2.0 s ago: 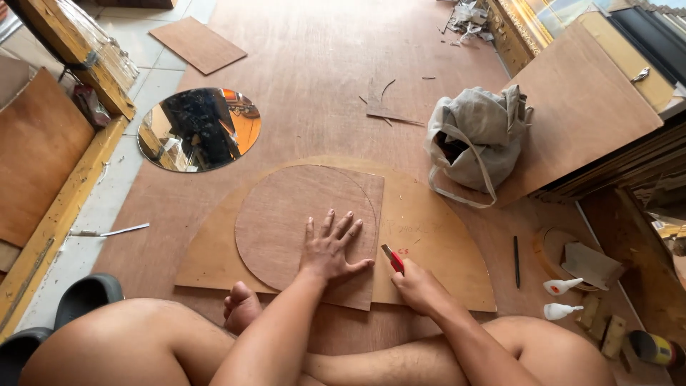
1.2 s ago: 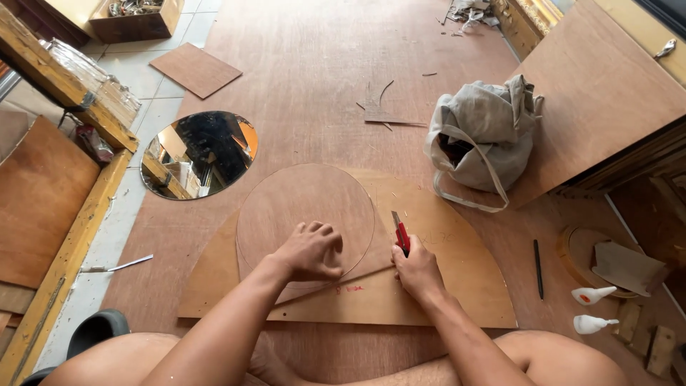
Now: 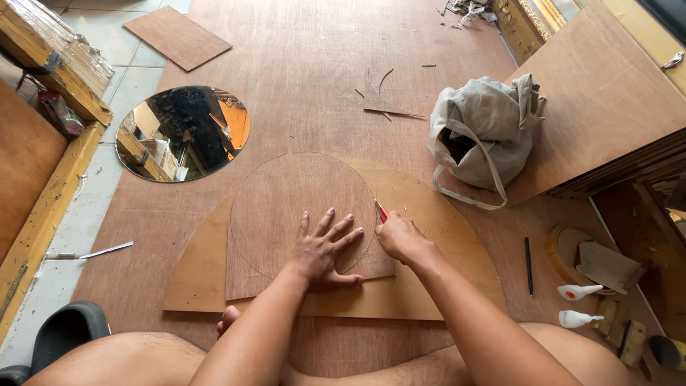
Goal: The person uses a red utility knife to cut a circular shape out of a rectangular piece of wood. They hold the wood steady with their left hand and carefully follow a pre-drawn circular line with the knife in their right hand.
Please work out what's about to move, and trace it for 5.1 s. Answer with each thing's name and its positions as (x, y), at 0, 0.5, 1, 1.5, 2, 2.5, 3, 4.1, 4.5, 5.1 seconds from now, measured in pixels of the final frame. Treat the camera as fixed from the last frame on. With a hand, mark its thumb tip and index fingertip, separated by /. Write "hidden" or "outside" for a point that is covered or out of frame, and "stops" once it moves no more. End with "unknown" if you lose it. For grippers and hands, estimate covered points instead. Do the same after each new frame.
red utility knife: (383, 214) (383, 221) (390, 205) (393, 215) (391, 204) (397, 218) (396, 213) (401, 223) stops
rounded plywood piece with drawn circle: (303, 223) (304, 224) (314, 227) (313, 230) (318, 233) stops
left hand: (358, 281)/(362, 231) (358, 279)/(362, 227) (366, 275)/(365, 229) (366, 272)/(365, 227) (377, 273)/(369, 226) (378, 273)/(370, 226) (383, 278)/(375, 228) (384, 275)/(376, 228) (384, 268)/(378, 225) (385, 264)/(377, 223)
right hand: (383, 230)/(393, 231) (382, 235)/(392, 237) (390, 219)/(400, 218) (397, 228)/(404, 231) (392, 222)/(399, 221) (395, 236)/(401, 236) (399, 229)/(405, 227) (407, 238)/(409, 240) (393, 234)/(403, 232) (402, 235)/(407, 234)

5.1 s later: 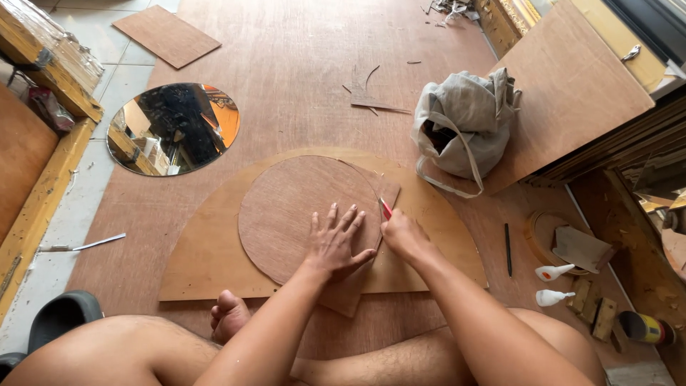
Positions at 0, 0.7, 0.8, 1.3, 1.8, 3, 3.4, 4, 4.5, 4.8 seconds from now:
red utility knife: (386, 210) (384, 211) (384, 211) (386, 213) (388, 226) (418, 200) (411, 210) (405, 209) (402, 200) (373, 194)
rounded plywood piece with drawn circle: (312, 224) (311, 222) (311, 224) (313, 227) (313, 229) (313, 227) (308, 207) (307, 210) (303, 214) (299, 212)
left hand: (373, 252)/(365, 214) (371, 245)/(363, 213) (370, 245)/(364, 213) (373, 249)/(367, 218) (373, 250)/(368, 220) (377, 278)/(366, 223) (349, 254)/(368, 206) (352, 253)/(376, 215) (352, 264)/(358, 223) (352, 256)/(352, 219)
right hand: (389, 224)/(394, 224) (382, 227)/(389, 227) (388, 227)/(393, 227) (386, 229)/(393, 229) (385, 247)/(397, 242) (399, 211)/(404, 213) (403, 186)/(400, 202) (383, 203)/(396, 204) (394, 208)/(395, 213) (372, 204)/(379, 209)

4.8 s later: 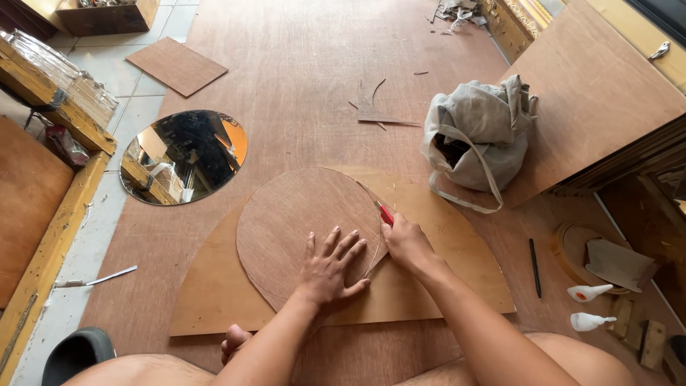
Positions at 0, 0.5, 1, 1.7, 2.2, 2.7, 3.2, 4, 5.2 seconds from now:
red utility knife: (386, 214) (381, 206) (381, 216) (402, 249) (415, 229) (412, 218) (391, 224) (393, 241) (431, 213)
curved triangular plywood offcut: hidden hidden hidden hidden hidden hidden hidden (391, 210) (377, 187)
left hand: (366, 283)/(365, 242) (365, 281)/(361, 241) (365, 279)/(362, 241) (366, 279)/(362, 240) (384, 273)/(379, 265) (379, 271)/(377, 244) (377, 276)/(369, 240) (376, 268)/(369, 239) (377, 221)/(371, 221)
right hand: (385, 226)/(392, 230) (384, 219)/(394, 218) (383, 232)/(395, 231) (406, 265)/(402, 270) (389, 237)/(402, 239) (405, 230)/(413, 235) (390, 236)/(399, 240) (397, 260)/(400, 268) (424, 207)/(420, 215)

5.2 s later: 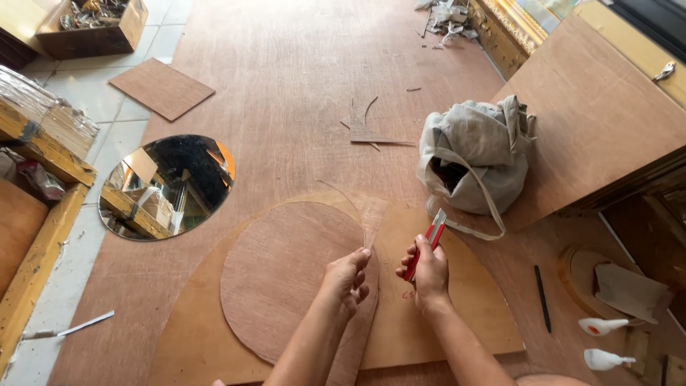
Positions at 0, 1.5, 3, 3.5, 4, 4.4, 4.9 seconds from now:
red utility knife: (428, 241) (419, 244) (437, 242) (445, 246) (428, 241) (387, 241) (375, 247)
rounded plywood piece with drawn circle: (297, 281) (275, 284) (287, 262) (285, 272) (280, 275) (287, 280) (289, 285)
curved triangular plywood offcut: (370, 213) (320, 60) stops
left hand: (370, 253)/(365, 250) (337, 263)/(314, 249) (313, 259)/(302, 235) (428, 344)/(429, 319) (333, 273)/(321, 243) (351, 309)/(347, 261) (354, 350)/(349, 291)
right hand: (420, 236)/(416, 243) (404, 244)/(403, 249) (429, 235)/(426, 239) (440, 241)/(436, 244) (422, 238)/(420, 238) (385, 251)/(382, 252) (377, 261)/(381, 259)

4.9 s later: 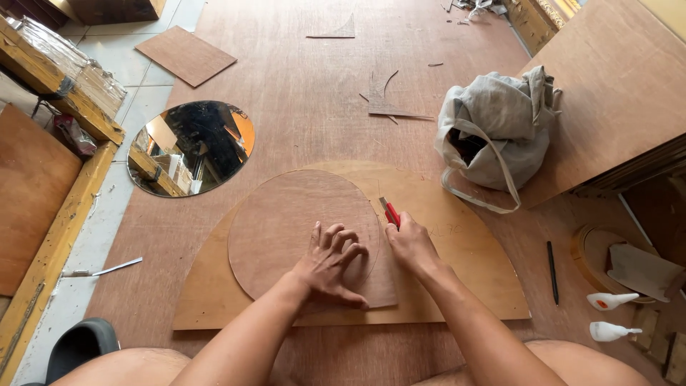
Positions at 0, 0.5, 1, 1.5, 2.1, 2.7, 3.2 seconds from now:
red utility knife: (390, 213) (381, 216) (379, 218) (381, 222) (382, 230) (379, 217) (382, 224)
left hand: (365, 307)/(363, 254) (366, 316)/(365, 253) (366, 310)/(368, 251) (365, 308)/(368, 249) (365, 309)/(366, 250) (378, 292)/(360, 237) (378, 296)/(361, 240)
right hand: (391, 226)/(395, 227) (383, 229)/(391, 230) (380, 235)/(391, 234) (382, 239)/(394, 236) (383, 249)/(396, 246) (380, 235)/(394, 231) (382, 242)/(396, 238)

